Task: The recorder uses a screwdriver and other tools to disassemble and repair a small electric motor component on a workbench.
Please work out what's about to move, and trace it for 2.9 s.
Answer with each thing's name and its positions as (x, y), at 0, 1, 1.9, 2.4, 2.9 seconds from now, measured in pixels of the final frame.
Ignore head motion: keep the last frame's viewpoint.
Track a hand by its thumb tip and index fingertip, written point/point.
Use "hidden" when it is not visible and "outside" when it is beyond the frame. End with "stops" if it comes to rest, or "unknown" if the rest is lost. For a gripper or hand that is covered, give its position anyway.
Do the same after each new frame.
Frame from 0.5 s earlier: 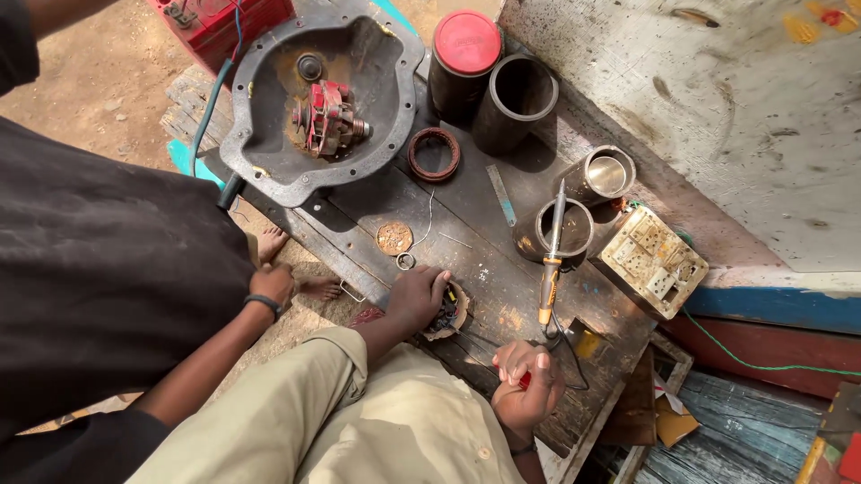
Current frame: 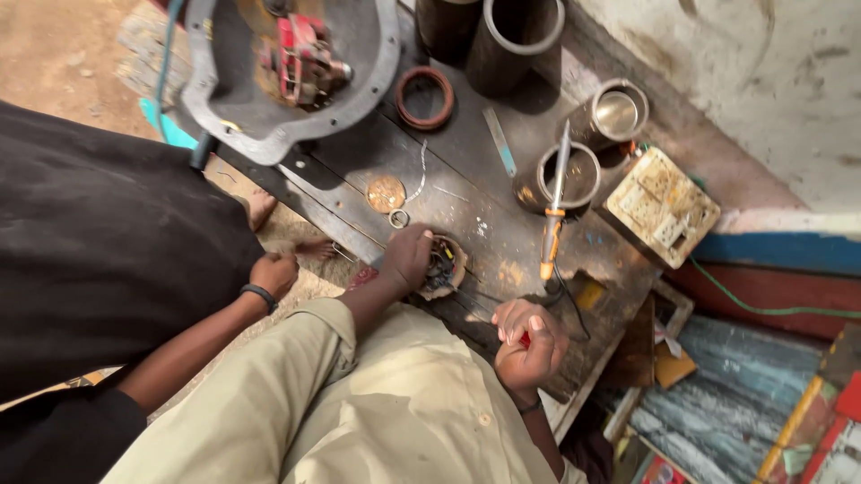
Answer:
red-handled screwdriver: (525, 340) (497, 334) (484, 329) hidden hidden
left hand: (429, 232)/(436, 233) (436, 236)/(433, 213) (488, 353)/(498, 319) unknown
right hand: (537, 321)/(518, 341) (534, 320)/(506, 326) (509, 317)/(513, 283) (464, 261)/(478, 242) (465, 265)/(466, 249)

